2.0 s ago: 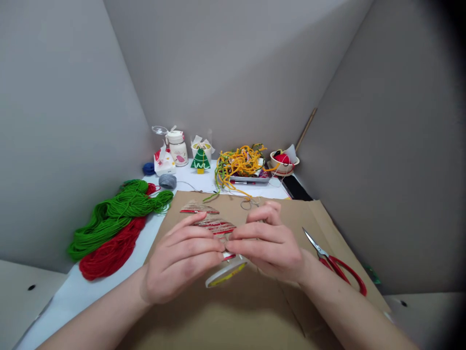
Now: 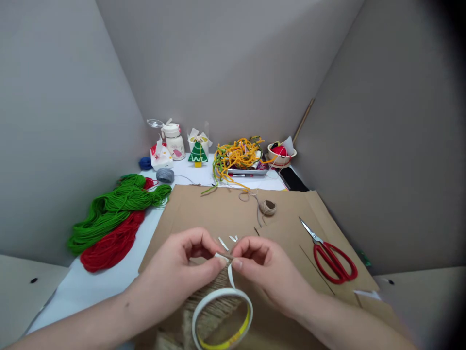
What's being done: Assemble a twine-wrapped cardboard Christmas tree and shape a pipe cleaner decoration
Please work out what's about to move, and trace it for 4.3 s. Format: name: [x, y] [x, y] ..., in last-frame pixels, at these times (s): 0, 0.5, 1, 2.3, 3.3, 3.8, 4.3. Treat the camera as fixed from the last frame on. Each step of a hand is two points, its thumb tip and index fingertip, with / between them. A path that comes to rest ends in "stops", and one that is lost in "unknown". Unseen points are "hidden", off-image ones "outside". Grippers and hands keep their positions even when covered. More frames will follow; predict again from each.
twine-wrapped cardboard tree: [211, 306] [218, 300] stops
thin white tape roll: [222, 319] [234, 276] [231, 267] [224, 238] [226, 235] stops
red-handled scissors: [327, 253] [327, 253] [327, 253] [322, 249] [246, 274] [243, 274] [241, 276]
left hand: [226, 261]/[222, 261] [223, 246]/[219, 246] [213, 245]/[218, 238] [217, 244]/[214, 252] [222, 236]/[222, 244] [226, 236]/[229, 242] [226, 235]/[229, 241]
right hand: [231, 261]/[236, 261] [236, 260]/[235, 257] [230, 249]/[229, 254] [327, 252]/[324, 244] [255, 291]/[255, 275] [249, 287]/[249, 274] [244, 286]/[246, 277]

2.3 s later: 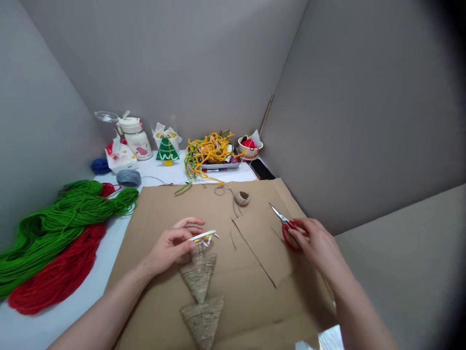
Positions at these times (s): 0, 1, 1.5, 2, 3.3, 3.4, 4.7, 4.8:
twine-wrapped cardboard tree: [200, 294] [200, 294] [200, 294] [200, 294] [200, 294] [200, 294] [211, 272] [210, 273]
thin white tape roll: [202, 236] [199, 235] [201, 236] [200, 234] [157, 207] [156, 208] [160, 203] [160, 203]
red-handled scissors: [288, 227] [227, 265] [223, 266] [222, 268] [281, 221] [278, 220] [282, 223] [282, 223]
left hand: [195, 244]/[192, 252] [199, 234]/[200, 243] [203, 234]/[207, 239] [203, 233]/[207, 238] [171, 215]/[165, 213] [172, 219]/[166, 212] [209, 230]/[206, 230] [208, 231]/[206, 231]
right hand: [291, 230]/[289, 223] [236, 279]/[235, 264] [230, 277]/[230, 264] [226, 277]/[227, 269] [281, 229]/[287, 223] [283, 232]/[286, 223] [216, 230]/[216, 231] [216, 231]/[215, 232]

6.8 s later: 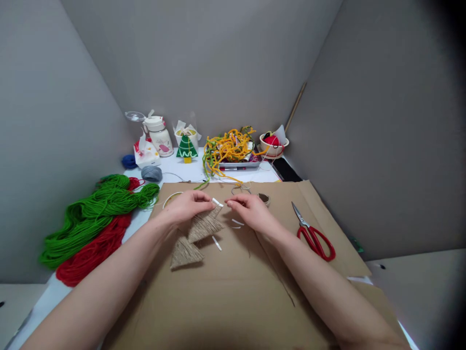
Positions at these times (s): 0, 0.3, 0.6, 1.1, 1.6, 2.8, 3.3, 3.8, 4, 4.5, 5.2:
twine-wrapped cardboard tree: [197, 238] [207, 243] [206, 244] [202, 249] [213, 187] [207, 200] [207, 201] [205, 199] [205, 200] [206, 202] [219, 238]
white tape backing strip: [217, 243] [217, 243] [217, 243] [217, 243] [217, 243] [217, 243] [217, 243] [211, 241] [209, 241] [277, 310] hidden
crossed white tape backing scraps: [237, 224] [237, 224] [237, 224] [237, 224] [237, 224] [233, 221] [229, 215] hidden hidden hidden hidden
left hand: [216, 207]/[215, 207] [223, 209]/[220, 212] [222, 212]/[219, 214] [222, 215]/[221, 217] [220, 199]/[218, 190] [204, 200]/[202, 194] [206, 204]/[205, 196] [205, 202]/[204, 197] [205, 203]/[206, 196] [207, 205]/[208, 198] [221, 236]/[220, 227]
right hand: [230, 203]/[227, 207] [226, 208]/[232, 213] [227, 210]/[231, 216] [223, 210]/[230, 217] [245, 188]/[245, 194] [236, 224]/[235, 223] [236, 216]/[236, 220] [216, 243]/[212, 239] [215, 244]/[212, 241] [281, 307]/[286, 323] [294, 250]/[275, 242]

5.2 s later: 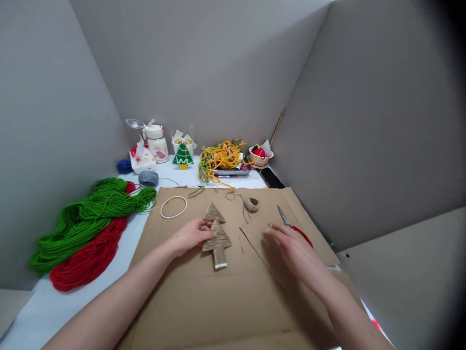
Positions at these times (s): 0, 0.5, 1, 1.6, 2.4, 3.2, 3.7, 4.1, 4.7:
left hand: [219, 232]/[216, 226] [211, 232]/[211, 217] [222, 245]/[220, 218] stops
right hand: [280, 242]/[264, 236] [257, 218]/[248, 211] [222, 201]/[222, 201] [216, 205]/[217, 203] [225, 216]/[213, 212] [223, 216]/[213, 207] [228, 204]/[224, 204] [222, 206]/[223, 208] [232, 194]/[229, 196]

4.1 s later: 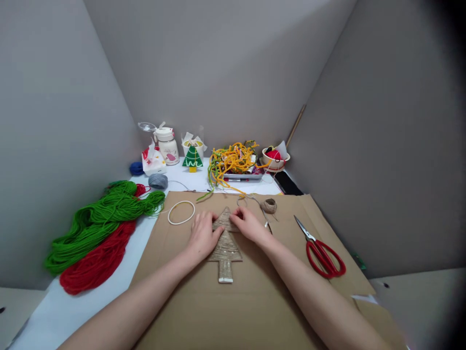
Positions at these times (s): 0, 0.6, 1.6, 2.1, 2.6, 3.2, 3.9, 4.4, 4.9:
left hand: [222, 226]/[218, 221] [228, 223]/[230, 225] [230, 230]/[232, 233] [225, 223]/[226, 226] [225, 223]/[226, 226] [226, 226]/[227, 228] [224, 225]/[225, 226] [224, 222]/[224, 224] [221, 218]/[220, 208]
right hand: [231, 215]/[233, 217] [243, 204]/[240, 206] [242, 214]/[241, 218] [234, 208]/[231, 210] [236, 207]/[234, 204] [240, 209]/[239, 214] [232, 210]/[233, 213] [232, 209]/[232, 208] [226, 214]/[226, 211]

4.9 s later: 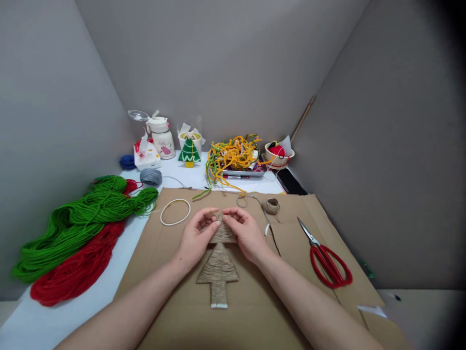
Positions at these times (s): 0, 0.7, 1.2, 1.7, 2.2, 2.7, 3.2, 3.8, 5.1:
left hand: [218, 222]/[217, 210] [215, 218]/[213, 216] [216, 219]/[214, 218] [217, 219]/[216, 219] [216, 219]/[215, 218] [215, 219]/[214, 218] [216, 217]/[214, 214] [217, 218]/[216, 216] [211, 213]/[209, 211]
right hand: [224, 217]/[224, 214] [219, 225]/[221, 223] [221, 227]/[224, 217] [222, 229]/[220, 220] [221, 228]/[220, 220] [221, 229]/[219, 220] [222, 226]/[220, 217] [221, 224]/[221, 217] [220, 224]/[223, 232]

